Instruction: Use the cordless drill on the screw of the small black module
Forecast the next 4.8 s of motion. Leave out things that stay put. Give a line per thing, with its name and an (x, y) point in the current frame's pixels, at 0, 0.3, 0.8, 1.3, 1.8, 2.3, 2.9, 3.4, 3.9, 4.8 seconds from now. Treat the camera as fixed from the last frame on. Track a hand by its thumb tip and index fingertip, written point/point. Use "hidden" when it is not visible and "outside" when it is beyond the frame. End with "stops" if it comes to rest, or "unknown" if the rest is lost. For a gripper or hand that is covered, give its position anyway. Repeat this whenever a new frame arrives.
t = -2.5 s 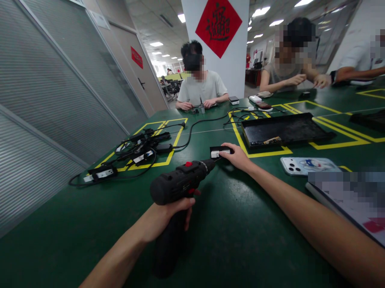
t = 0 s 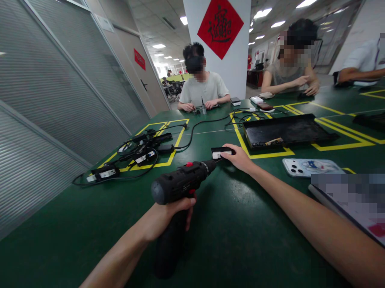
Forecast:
left hand: (196, 198)/(197, 199) (195, 198)/(200, 191) (196, 198)/(197, 199) (196, 197)/(200, 188) (197, 198)/(198, 198) (196, 199)/(199, 192) (197, 200)/(198, 200) (197, 198)/(197, 200) (197, 199)/(198, 198) (196, 198)/(199, 195)

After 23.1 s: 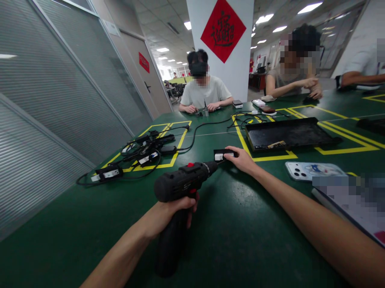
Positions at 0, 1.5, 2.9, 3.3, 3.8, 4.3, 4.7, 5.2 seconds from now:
black cordless drill: (180, 196) (180, 196) (180, 197) (181, 197) (177, 203) (216, 239) (229, 226) (229, 226)
left hand: (195, 200)/(199, 200) (196, 198)/(198, 200) (196, 199)/(197, 201) (195, 199)/(199, 196) (190, 210)/(193, 206) (205, 251)/(220, 215) (227, 203)/(232, 174) (223, 162)/(227, 154)

